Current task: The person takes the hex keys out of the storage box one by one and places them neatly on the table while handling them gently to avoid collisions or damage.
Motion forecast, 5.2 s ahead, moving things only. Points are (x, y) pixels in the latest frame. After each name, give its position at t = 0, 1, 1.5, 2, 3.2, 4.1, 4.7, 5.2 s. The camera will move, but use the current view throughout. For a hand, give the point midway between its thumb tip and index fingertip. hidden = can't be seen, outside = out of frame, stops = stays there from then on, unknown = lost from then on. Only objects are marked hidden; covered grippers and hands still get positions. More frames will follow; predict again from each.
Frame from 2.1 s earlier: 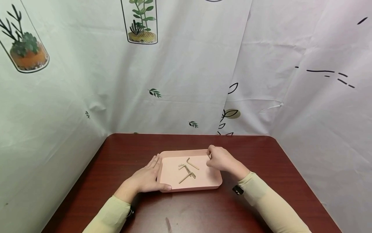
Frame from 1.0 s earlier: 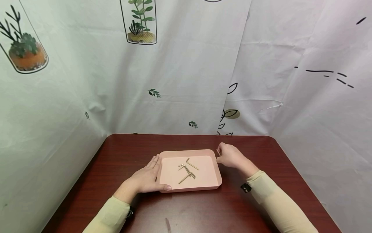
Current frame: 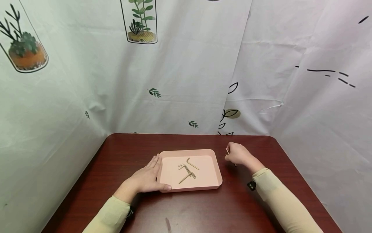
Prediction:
brass-colored hex key: (227, 151) (234, 152) (237, 156) (238, 158) (236, 156) stops
right hand: (227, 156) (236, 155) (238, 154) (238, 154) (239, 156) (240, 158) stops

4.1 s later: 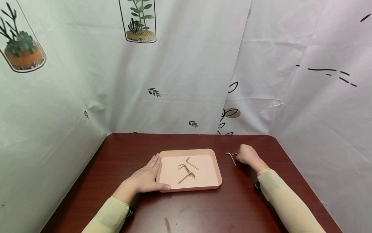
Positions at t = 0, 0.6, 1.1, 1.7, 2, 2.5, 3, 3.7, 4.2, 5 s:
right hand: (240, 158) (240, 159) (240, 160) (239, 161) (240, 160) (238, 159) (234, 152) (223, 151) (217, 152) (211, 154)

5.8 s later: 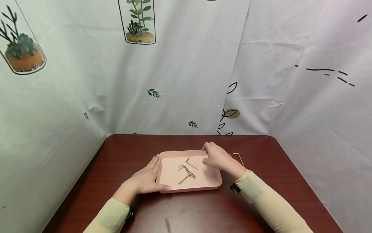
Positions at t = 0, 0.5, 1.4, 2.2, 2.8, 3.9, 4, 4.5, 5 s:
right hand: (203, 158) (200, 159) (196, 163) (193, 165) (192, 165) (191, 167) (192, 167) (191, 167) (188, 166)

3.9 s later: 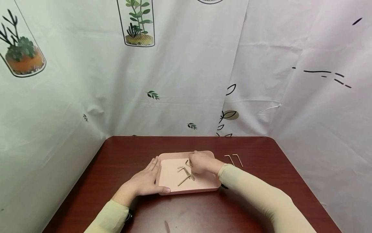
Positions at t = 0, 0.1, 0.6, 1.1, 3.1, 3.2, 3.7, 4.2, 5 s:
brass-colored hex key: (189, 166) (189, 166) (189, 166) (188, 165) hidden hidden hidden (188, 159) (193, 155)
right hand: (191, 168) (191, 168) (190, 169) (187, 168) (188, 168) (188, 168) (184, 165) (187, 162) (194, 160)

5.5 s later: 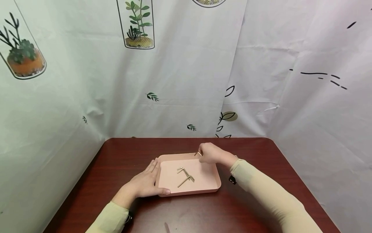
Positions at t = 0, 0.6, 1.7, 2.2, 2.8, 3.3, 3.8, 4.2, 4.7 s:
brass-colored hex key: (199, 153) (204, 153) (215, 153) (220, 152) (227, 153) (233, 154) (237, 155) (238, 155) (241, 155)
right hand: (200, 159) (205, 158) (216, 158) (221, 158) (228, 159) (235, 160) (239, 161) (240, 161) (244, 161)

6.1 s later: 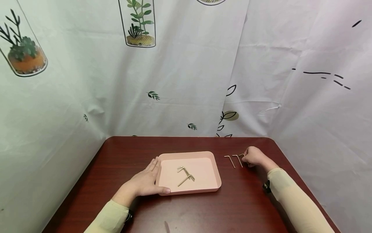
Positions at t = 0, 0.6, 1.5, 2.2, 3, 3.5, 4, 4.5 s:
brass-colored hex key: (244, 155) (244, 155) (243, 156) (243, 156) (249, 164) stops
right hand: (248, 161) (247, 161) (247, 162) (246, 163) (245, 163) (244, 161) (240, 153) (233, 150)

